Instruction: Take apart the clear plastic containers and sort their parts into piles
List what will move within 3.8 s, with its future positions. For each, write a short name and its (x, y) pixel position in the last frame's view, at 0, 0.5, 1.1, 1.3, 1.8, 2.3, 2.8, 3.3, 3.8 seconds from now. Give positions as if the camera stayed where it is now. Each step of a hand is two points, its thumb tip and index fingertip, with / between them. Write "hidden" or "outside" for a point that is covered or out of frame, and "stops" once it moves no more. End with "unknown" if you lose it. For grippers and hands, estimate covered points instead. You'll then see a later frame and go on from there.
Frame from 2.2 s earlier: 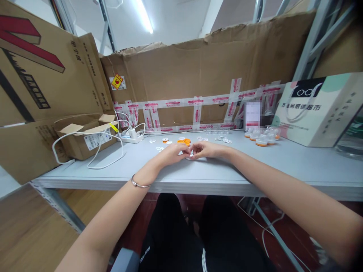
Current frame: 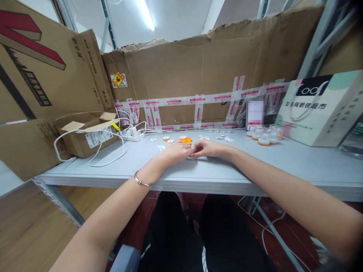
white round plastic disc: hidden hidden (190, 155) (190, 156) (190, 155) (193, 137) (195, 138) (187, 142) (170, 139)
small white plastic clip: hidden hidden hidden hidden hidden (190, 156) (191, 155) (176, 138) hidden
left hand: (190, 153)/(189, 155) (191, 154)/(189, 156) (187, 150)/(187, 152) (167, 137)/(168, 137) (147, 143)/(148, 144) (152, 141)/(148, 145) (193, 156)/(194, 155) (173, 137)/(176, 138) (149, 136)/(148, 136)
right hand: (193, 158)/(193, 157) (192, 158)/(193, 157) (192, 158)/(192, 156) (191, 158)/(191, 156) (191, 158)/(190, 155) (194, 140)/(194, 137) (194, 140)/(196, 137) (187, 145)/(187, 140) (168, 141)/(172, 139)

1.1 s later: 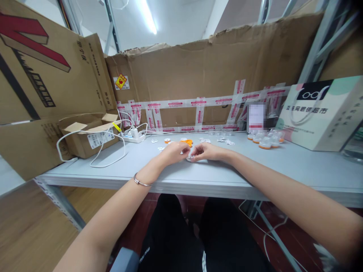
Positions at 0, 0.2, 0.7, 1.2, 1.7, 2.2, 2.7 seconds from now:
white round plastic disc: (190, 158) (190, 158) (190, 158) (193, 140) (195, 141) (188, 145) (171, 142)
small white plastic clip: hidden hidden hidden (190, 159) (191, 157) (176, 140) hidden
left hand: (188, 153)/(188, 155) (168, 139)/(169, 140) (148, 145)/(148, 146) (152, 143)/(149, 147) (193, 159)/(194, 158) (174, 140)/(177, 141) (150, 138)/(149, 138)
right hand: (192, 161)/(192, 159) (192, 161)/(191, 159) (191, 161)/(190, 157) (194, 143)/(195, 140) (195, 143)/(197, 140) (188, 148)/(188, 143) (169, 143)/(172, 141)

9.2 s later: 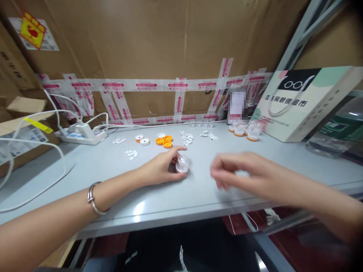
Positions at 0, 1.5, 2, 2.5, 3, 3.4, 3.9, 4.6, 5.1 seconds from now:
orange container lid: (182, 168) (179, 173) (178, 171) (180, 172) (181, 173) (174, 176) stops
white round plastic insert: (182, 165) (179, 170) (178, 168) (179, 169) (180, 169) (174, 171) stops
small white lens basket holder: (181, 160) (179, 162) (178, 160) (177, 160) (180, 153) (177, 144) (172, 126) (172, 137) (173, 140)
clear plastic container cup: (182, 162) (221, 121) hidden hidden hidden hidden hidden hidden hidden
left hand: (185, 174)/(188, 149) (181, 178)/(184, 150) (181, 179)/(184, 151) (182, 177)/(181, 153) (183, 173)/(182, 155) (179, 175)/(179, 155) (169, 132)/(173, 125) (167, 139)/(174, 135) (167, 140)/(175, 138)
right hand: (205, 172)/(208, 174) (220, 125)/(218, 120) (205, 116)/(207, 113) (173, 168)/(177, 165) (176, 156)/(177, 155) (178, 148)/(172, 145) (165, 132)/(164, 131) (175, 136)/(166, 137) (173, 137)/(166, 139)

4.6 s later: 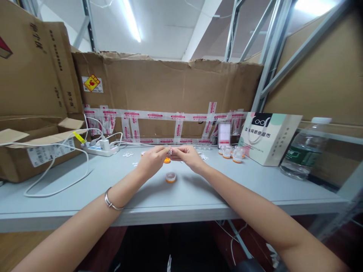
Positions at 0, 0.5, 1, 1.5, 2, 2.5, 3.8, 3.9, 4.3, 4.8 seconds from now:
right hand: (172, 150)/(166, 151) (171, 150)/(166, 153) (170, 152)/(168, 154) (170, 152)/(171, 154) (169, 152)/(172, 154) (185, 139)/(186, 140) (171, 154)/(168, 157) stops

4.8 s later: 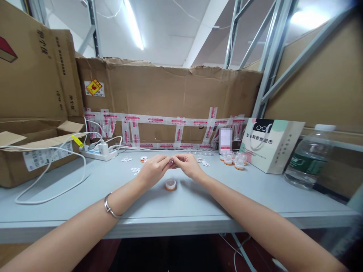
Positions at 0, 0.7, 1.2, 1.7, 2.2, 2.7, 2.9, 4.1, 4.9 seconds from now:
white round plastic insert: (171, 183) (171, 183) (171, 183) (171, 183) (171, 183) (171, 183) (171, 183) (171, 174) (167, 161)
small white lens basket holder: (171, 160) (171, 161) (168, 156) (169, 156) (170, 161) (204, 161) (203, 161) hidden hidden
left hand: (171, 163)/(173, 163) (171, 164)/(173, 161) (170, 159)/(169, 157) (169, 160)/(170, 157) (171, 164)/(173, 160) (172, 165)/(175, 163) (172, 165)/(174, 168) (170, 189)/(170, 184) (167, 189)/(170, 182)
right hand: (170, 158)/(167, 162) (170, 161)/(171, 164) (175, 155)/(174, 159) (185, 157)/(182, 153) (171, 162)/(172, 165) (202, 161)/(208, 164) (202, 162)/(208, 164) (173, 181)/(170, 174) (167, 162)/(167, 160)

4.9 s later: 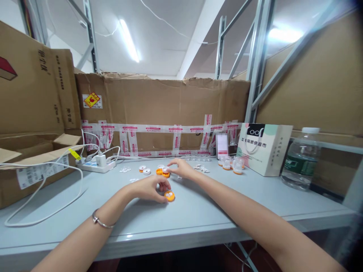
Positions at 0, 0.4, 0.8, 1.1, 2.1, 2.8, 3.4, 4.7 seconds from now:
left hand: (167, 200)/(170, 192) (170, 198)/(168, 196) (168, 196)/(168, 196) (167, 194)/(167, 196) (149, 183)/(148, 185) (172, 201)/(166, 193) (172, 201)/(170, 194) (137, 187)/(132, 189)
right hand: (166, 170)/(166, 169) (173, 203)/(171, 194) (172, 205)/(174, 195) (173, 205)/(174, 195) (170, 200)/(166, 192) (170, 196)/(169, 194) (171, 198)/(172, 193) (171, 187)/(171, 184)

